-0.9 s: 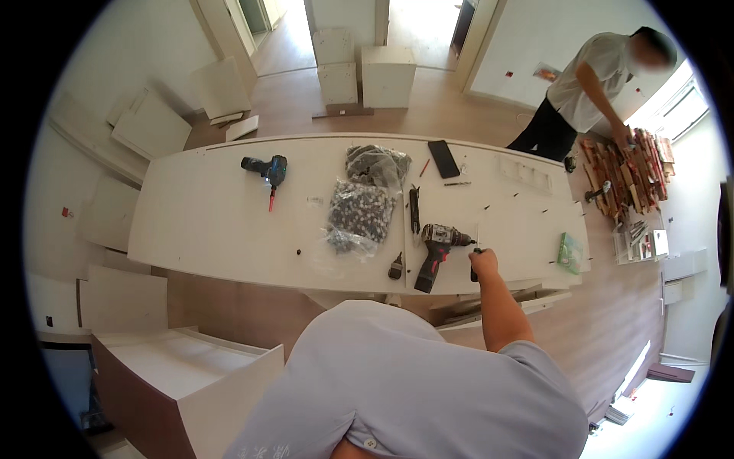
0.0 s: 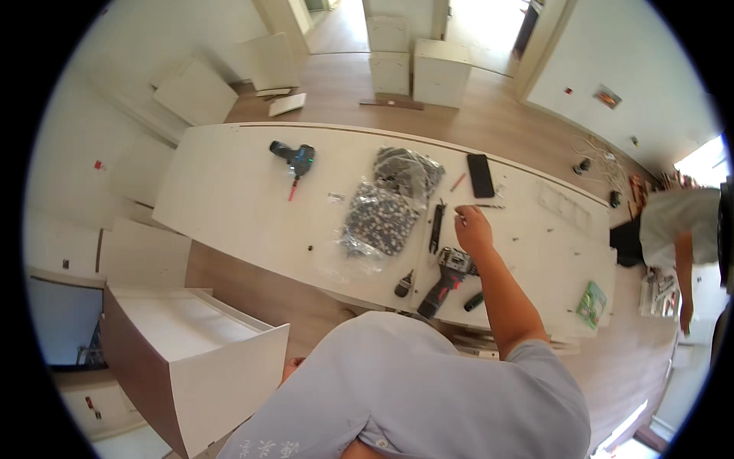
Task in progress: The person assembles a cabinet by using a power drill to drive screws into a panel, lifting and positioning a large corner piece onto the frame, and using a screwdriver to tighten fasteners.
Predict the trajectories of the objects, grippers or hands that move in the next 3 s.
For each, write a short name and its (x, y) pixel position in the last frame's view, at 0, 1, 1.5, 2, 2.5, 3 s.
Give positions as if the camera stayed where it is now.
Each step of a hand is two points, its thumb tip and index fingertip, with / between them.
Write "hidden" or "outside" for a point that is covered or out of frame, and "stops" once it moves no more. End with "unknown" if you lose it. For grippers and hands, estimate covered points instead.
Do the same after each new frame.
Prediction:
handful of small dark screws: hidden hidden hidden hidden (404, 175) (394, 220)
left hand: (308, 360)/(306, 360) (314, 394)/(313, 394) (315, 384)/(312, 384) (317, 379)/(315, 379) (312, 374)/(311, 372) (325, 275)/(340, 277)
right hand: (459, 217)/(457, 211) (388, 184)/(388, 172) (394, 186)/(389, 180) (399, 184)/(396, 182) (407, 184)/(405, 182) (389, 214)/(387, 210)

